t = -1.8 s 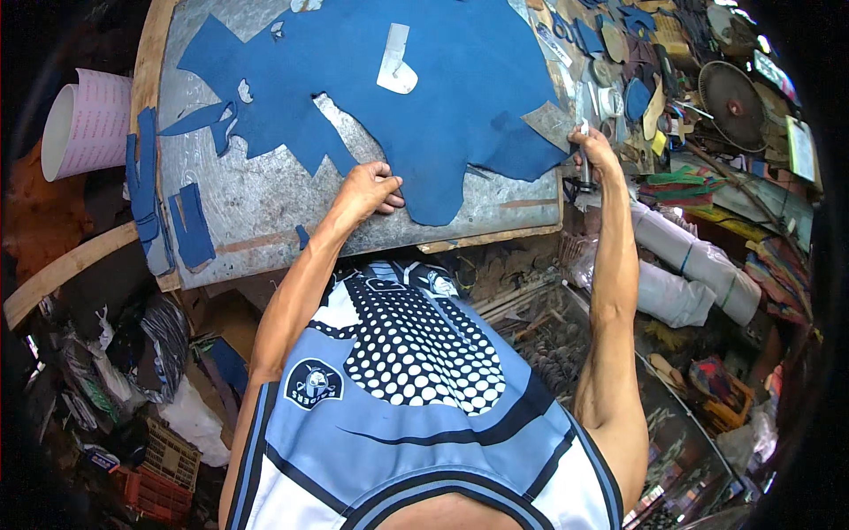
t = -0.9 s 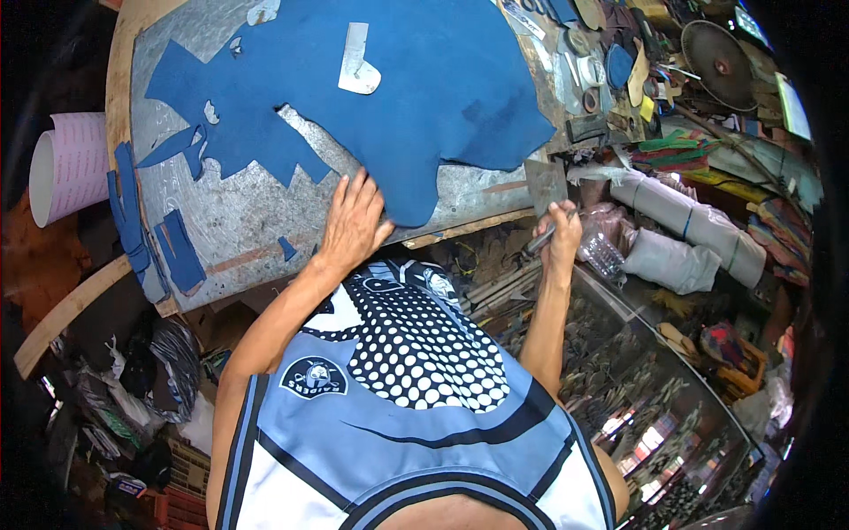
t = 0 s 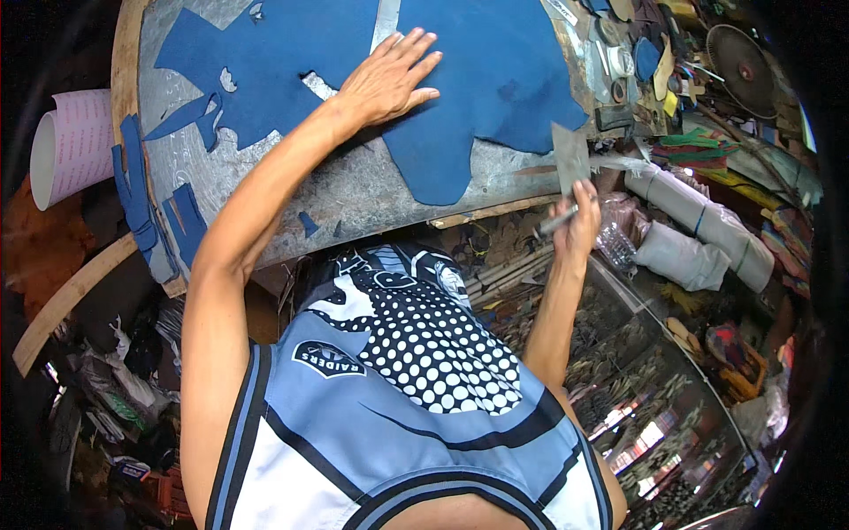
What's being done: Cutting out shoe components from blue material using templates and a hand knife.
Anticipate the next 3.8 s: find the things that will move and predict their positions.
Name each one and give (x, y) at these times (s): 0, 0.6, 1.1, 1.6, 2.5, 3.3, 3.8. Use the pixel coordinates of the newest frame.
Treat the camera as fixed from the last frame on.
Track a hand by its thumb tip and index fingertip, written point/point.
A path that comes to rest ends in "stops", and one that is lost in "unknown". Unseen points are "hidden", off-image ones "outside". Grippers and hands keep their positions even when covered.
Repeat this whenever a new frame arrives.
metal-handled hand knife: (560, 219) (544, 159) (446, 134) (443, 235) (463, 202) (432, 182) (440, 142)
four-sided metal template: (570, 156) (510, 111) (445, 172) (465, 163) (433, 166) (445, 158) hidden
left hand: (440, 96)/(442, 57) (452, 239)/(449, 191) (395, 190)/(390, 155) (409, 197)/(409, 164) (409, 195)/(424, 141) (493, 193)/(453, 160) (502, 207)/(479, 152)
right hand: (582, 184)/(582, 179) (539, 125)/(536, 113) (450, 137)/(440, 134) (454, 193)/(463, 195) (457, 197)/(460, 175) (428, 185)/(437, 164) (433, 147)/(444, 130)

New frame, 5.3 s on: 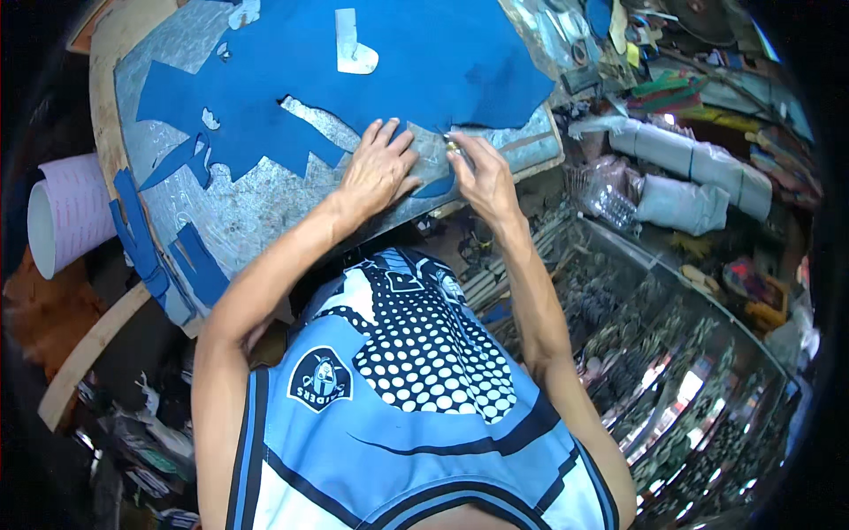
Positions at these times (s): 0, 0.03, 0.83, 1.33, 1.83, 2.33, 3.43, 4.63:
metal-handled hand knife: (456, 151) (451, 146) (419, 131) (434, 146) (449, 161) (449, 168) (415, 180) hidden
four-sided metal template: (426, 155) (424, 155) (416, 151) (420, 150) (418, 141) (420, 143) (409, 141) (409, 143)
left hand: (415, 179)/(414, 153) (415, 180)/(413, 152) (418, 180)/(419, 144) (415, 181)/(422, 146) (417, 173)/(426, 157) (420, 171)/(425, 159) (396, 171)/(402, 150) (401, 182)/(404, 162)
right hand: (456, 153)/(456, 135) (451, 147)/(450, 131) (429, 132)/(420, 120) (489, 148)/(482, 134) (445, 160)/(449, 146) (449, 168)/(452, 153) (435, 179)/(413, 175) (460, 163)/(446, 157)

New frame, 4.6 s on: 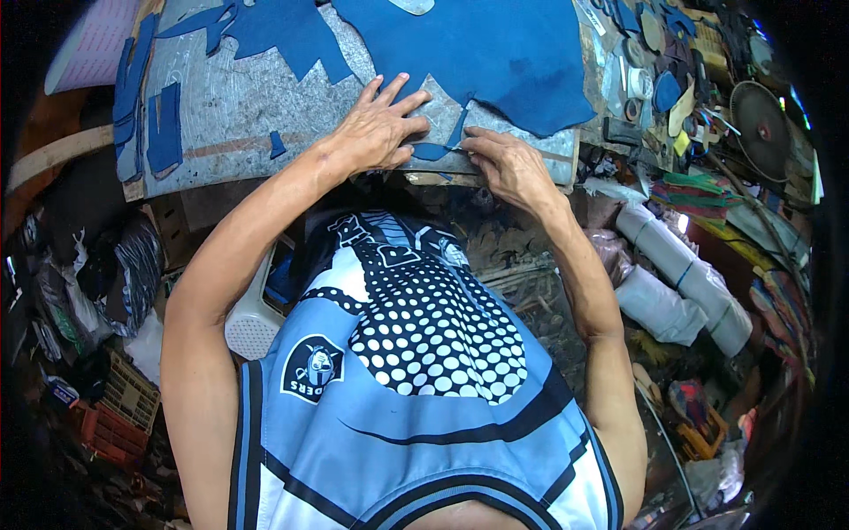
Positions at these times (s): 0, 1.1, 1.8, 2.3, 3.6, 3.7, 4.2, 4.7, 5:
metal-handled hand knife: hidden (474, 166) (475, 178) (517, 190) (621, 153) (636, 141) (665, 61) (665, 55) (621, 81)
four-sided metal template: (436, 113) (475, 116) (478, 128) (495, 142) (601, 122) (614, 115) (654, 30) hidden hidden
left hand: (407, 147)/(421, 129) (442, 141)/(496, 114) (460, 157)/(484, 139) (460, 163)/(480, 138) (421, 170)/(426, 148) (417, 169)/(423, 147) (399, 185)/(406, 157) (415, 195)/(418, 169) (423, 212)/(433, 196)
right hand: (479, 157)/(468, 144) (472, 165)/(483, 152) (476, 177)/(484, 163) (515, 197)/(522, 187) (610, 140)/(611, 133) (625, 127)/(625, 121) (664, 41)/(664, 37) (647, 50)/(649, 52) (610, 70)/(609, 63)

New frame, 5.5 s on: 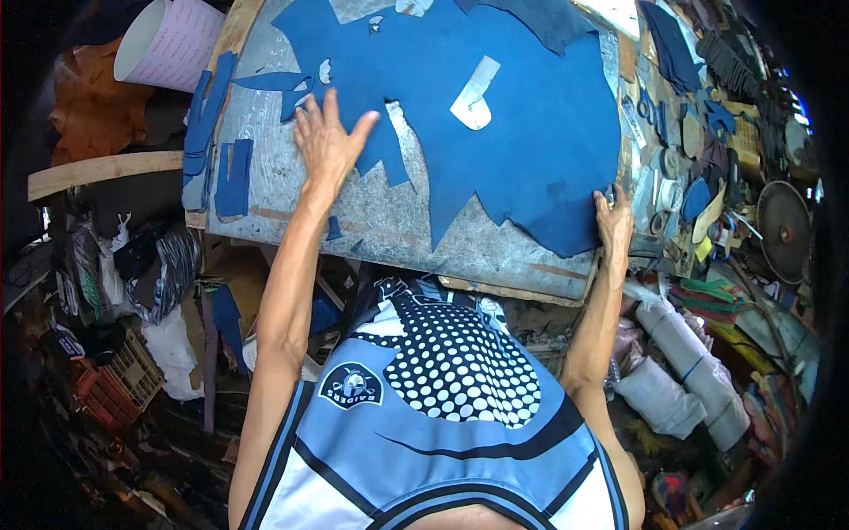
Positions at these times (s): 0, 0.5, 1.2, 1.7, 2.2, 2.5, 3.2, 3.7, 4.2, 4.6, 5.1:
large blue leather sheet: (491, 119) (496, 123) (481, 143) (470, 133) (476, 138) (487, 139) (475, 130) stops
metal-handled hand knife: (612, 197) (620, 217) (598, 261) (604, 256) (603, 261) (607, 263) (646, 237) (697, 211) (701, 183) (683, 179) (698, 221)
stack of oval blue pieces: (696, 199) (696, 199) (696, 199) (696, 199) (696, 199) (696, 199) (696, 199) (702, 198) (714, 181) (702, 205) (692, 199)
left hand: (371, 116)/(331, 92) (394, 103)/(388, 77) (414, 100)/(401, 70) (525, 211)/(524, 170) (438, 95)/(430, 60) (469, 137)/(457, 95) (434, 268)/(443, 238) (367, 220)/(347, 200) (362, 232)/(345, 216) (359, 237)/(342, 220) (353, 234)/(334, 223)
right hand: (600, 191)/(616, 185) (610, 217)/(624, 208) (584, 256)/(590, 256) (593, 247)/(597, 252) (586, 250)/(593, 259) (589, 252)/(594, 262) (637, 233)/(636, 242) (689, 205)/(693, 215) (694, 178)/(696, 184) (682, 154)/(681, 163) (693, 210)/(695, 222)

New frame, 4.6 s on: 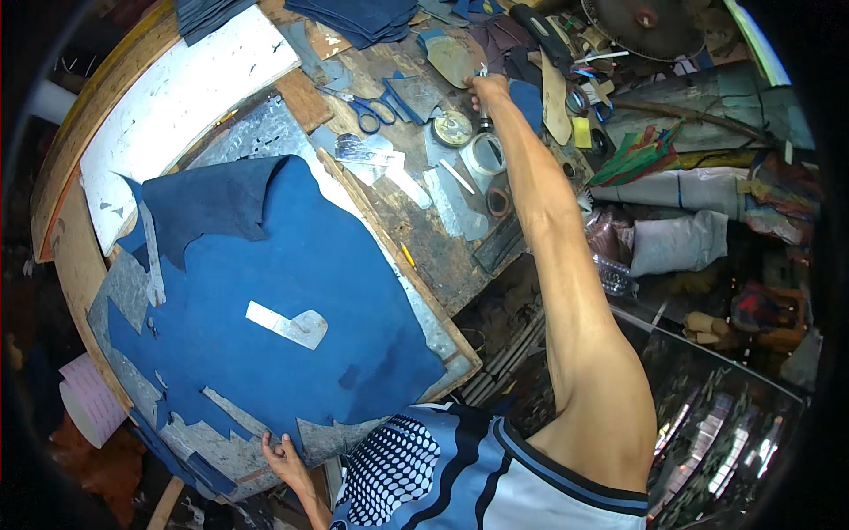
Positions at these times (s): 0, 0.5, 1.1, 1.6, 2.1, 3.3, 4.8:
large blue leather sheet: (272, 305) (272, 305) (272, 305) (272, 305) (272, 305) (272, 305) (270, 339)
metal-handled hand knife: (484, 101) (538, 116) (533, 121) (531, 116) (528, 115) (314, 271) (261, 288)
left hand: (284, 438)/(268, 433) (278, 441)/(266, 438) (279, 440)/(265, 436) (281, 441)/(269, 438) (285, 439)/(271, 436) (303, 417)/(281, 400) (328, 380)/(292, 360)
right hand: (460, 80)/(469, 88) (522, 114)/(537, 119) (509, 116)/(531, 119) (508, 115)/(536, 112) (505, 115)/(534, 110) (307, 282)/(305, 253) (219, 303)/(219, 295)

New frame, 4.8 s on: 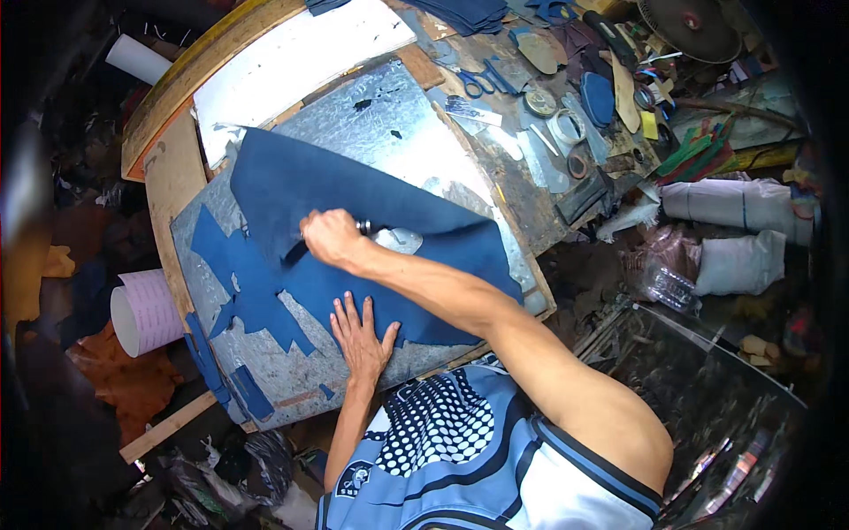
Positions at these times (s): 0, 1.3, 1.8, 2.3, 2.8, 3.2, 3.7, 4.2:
large blue leather sheet: (352, 272) (355, 282) (352, 275) (321, 269) stops
metal-handled hand knife: (353, 227) (453, 174) (459, 173) (587, 131) (392, 257) (392, 258) (392, 297) (390, 293)
L-shaped metal template: (395, 240) (378, 245) stops
oval metal template: hidden hidden hidden (528, 113) (356, 279) (360, 280) (346, 290) (342, 290)
left hand: (394, 324)/(365, 299) (361, 232)/(354, 225) (370, 283)/(345, 263) (396, 332)/(375, 306) (353, 336)/(335, 320) (367, 313)/(327, 295) (357, 320)/(324, 301) (352, 321)/(337, 306)
right hand: (312, 232)/(313, 226) (448, 191)/(449, 170) (457, 186)/(465, 169) (547, 113)/(553, 105) (368, 258)/(368, 252) (371, 261)/(374, 253) (389, 305)/(375, 280) (386, 304)/(371, 280)

